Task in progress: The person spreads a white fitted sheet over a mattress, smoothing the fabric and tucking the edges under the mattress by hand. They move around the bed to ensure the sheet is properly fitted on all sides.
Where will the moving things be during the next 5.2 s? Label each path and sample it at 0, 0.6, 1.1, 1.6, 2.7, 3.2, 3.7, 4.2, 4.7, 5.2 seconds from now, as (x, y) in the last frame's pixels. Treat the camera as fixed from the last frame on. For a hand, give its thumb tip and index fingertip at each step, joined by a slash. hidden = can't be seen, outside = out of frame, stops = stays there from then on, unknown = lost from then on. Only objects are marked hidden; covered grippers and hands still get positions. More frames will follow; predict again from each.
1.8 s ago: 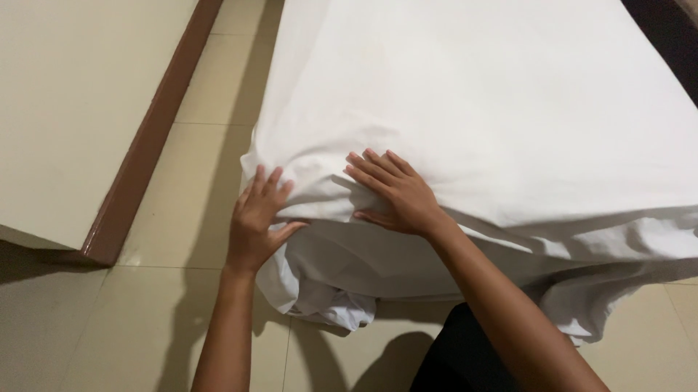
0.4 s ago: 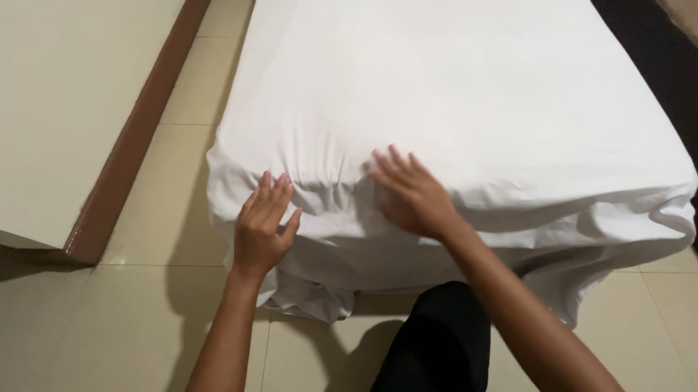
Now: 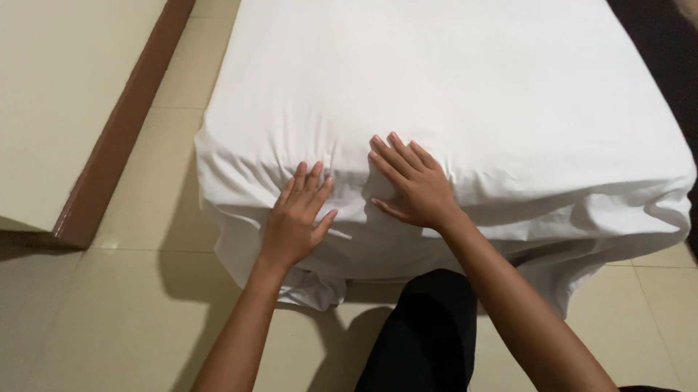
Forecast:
white bed sheet: (431, 131) (415, 131) (458, 136) (481, 128) (426, 118) (422, 132) (441, 140) (422, 146) (413, 146) (423, 140)
left hand: (335, 212)/(331, 179) (508, 241)/(522, 207) (615, 261)/(648, 242) (622, 241)/(640, 235) (544, 218)/(561, 191) (435, 182)/(444, 160) (364, 206)/(365, 178) (273, 232)/(243, 203) (244, 242)/(247, 232) (329, 181)/(320, 150)
right hand: (374, 199)/(370, 151) (534, 234)/(542, 195) (647, 248)/outside (694, 252)/outside (538, 222)/(562, 176) (482, 212)/(494, 174) (403, 210)/(395, 169) (321, 232)/(306, 163) (323, 219)/(308, 162) (331, 228)/(319, 179)

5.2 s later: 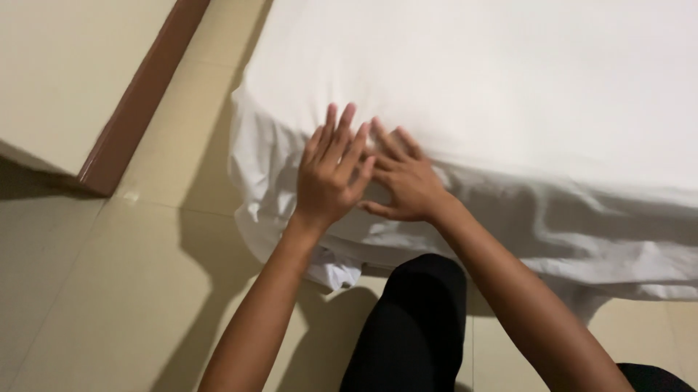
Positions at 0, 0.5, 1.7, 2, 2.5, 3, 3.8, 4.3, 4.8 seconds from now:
white bed sheet: (474, 125) (495, 115) (493, 81) (469, 20) stops
left hand: (369, 158)/(365, 123) (485, 127)/(474, 94) (567, 167)/(543, 97) (539, 192)/(531, 134) (569, 123)/(546, 61) outside unknown
right hand: (361, 208)/(356, 155) (505, 143)/(500, 121) (581, 145)/(607, 109) (582, 169)/(603, 137) outside outside outside outside outside

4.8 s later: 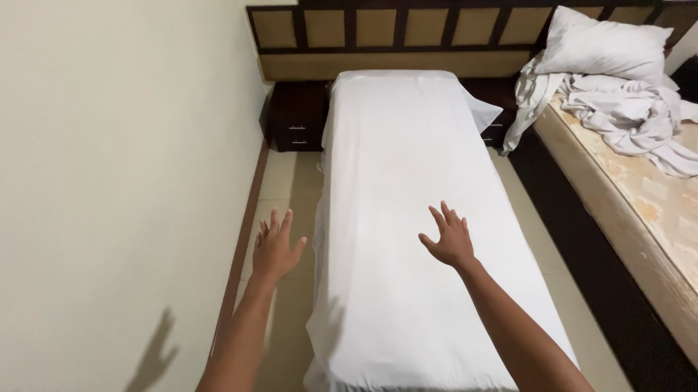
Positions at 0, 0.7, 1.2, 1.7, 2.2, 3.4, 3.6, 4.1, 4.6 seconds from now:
left hand: (303, 241)/(288, 211) (230, 193)/(224, 168) (216, 171)/(212, 146) (229, 138)/(226, 117) (258, 101)/(257, 84) (302, 51)/(305, 40) (312, 50)/(316, 40) (322, 59)/(326, 51) (334, 76)/(336, 71)
right hand: (421, 237)/(431, 207) (353, 209)/(369, 185) (329, 189)/(345, 167) (330, 153)/(344, 134) (347, 120)/(360, 105) (367, 83)/(382, 74) (372, 81)/(387, 73) (368, 82)/(382, 77) (359, 91)/(371, 88)

